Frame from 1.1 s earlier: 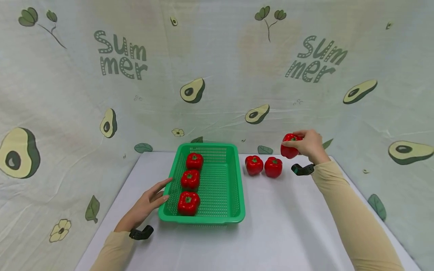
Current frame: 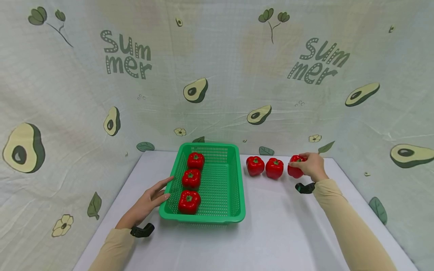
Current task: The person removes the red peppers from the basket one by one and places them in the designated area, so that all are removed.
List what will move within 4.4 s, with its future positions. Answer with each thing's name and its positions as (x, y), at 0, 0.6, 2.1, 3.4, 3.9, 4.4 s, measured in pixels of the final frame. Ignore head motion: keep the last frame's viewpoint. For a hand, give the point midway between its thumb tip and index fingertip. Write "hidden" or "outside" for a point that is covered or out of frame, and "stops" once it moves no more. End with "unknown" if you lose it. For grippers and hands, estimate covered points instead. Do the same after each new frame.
right hand: (301, 161) (299, 166) (298, 167) (263, 146) (245, 148) (232, 158)

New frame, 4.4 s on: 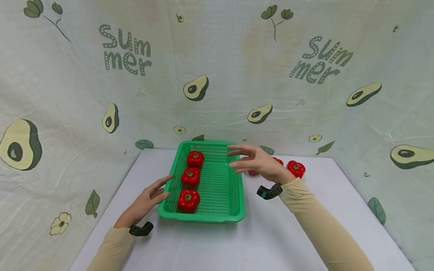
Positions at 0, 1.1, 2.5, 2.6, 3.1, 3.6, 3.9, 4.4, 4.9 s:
right hand: (232, 157) (207, 178) (190, 198) (190, 198) (187, 198) (186, 199) (185, 199) (185, 200) (187, 193)

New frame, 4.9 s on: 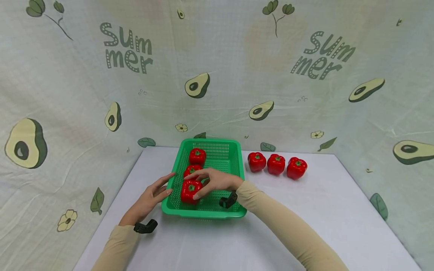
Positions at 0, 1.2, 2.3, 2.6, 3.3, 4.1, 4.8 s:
red bell pepper: (192, 192) (213, 165) (251, 146) (260, 151) (262, 163) (260, 172) (260, 174)
right hand: (190, 190) (213, 160) (254, 142) (263, 146) (265, 158) (264, 167) (263, 169)

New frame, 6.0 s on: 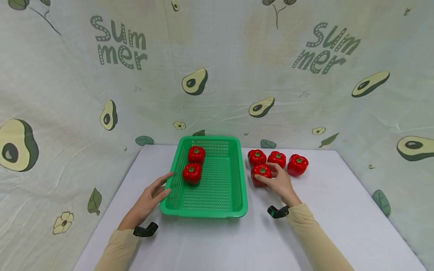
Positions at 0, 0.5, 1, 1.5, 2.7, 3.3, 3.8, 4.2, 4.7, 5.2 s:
right hand: (264, 171) (264, 171) (269, 165) (251, 148) (205, 156) (198, 162) (192, 167) (190, 169) stops

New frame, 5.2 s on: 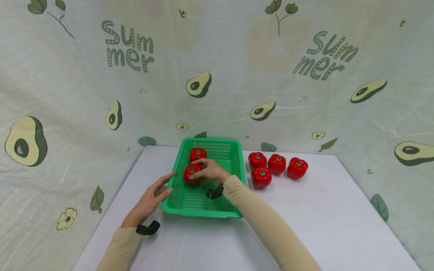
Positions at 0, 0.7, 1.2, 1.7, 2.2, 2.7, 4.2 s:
red bell pepper: (193, 175) (194, 173) (201, 164) (212, 157) (224, 151) (233, 148) (274, 155)
right hand: (191, 172) (192, 169) (199, 160) (211, 151) (224, 145) (234, 143) (278, 148)

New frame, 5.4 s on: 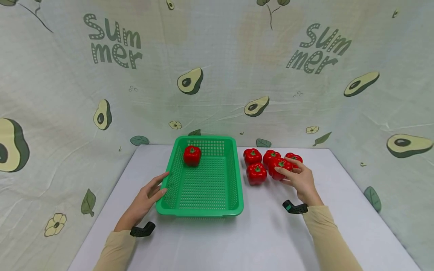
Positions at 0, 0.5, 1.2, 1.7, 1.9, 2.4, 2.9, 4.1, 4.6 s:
red bell pepper: (280, 169) (279, 176) stops
right hand: (286, 163) (284, 171) (282, 171) (281, 171) (282, 171) (283, 171) (291, 168) (258, 141) (235, 133)

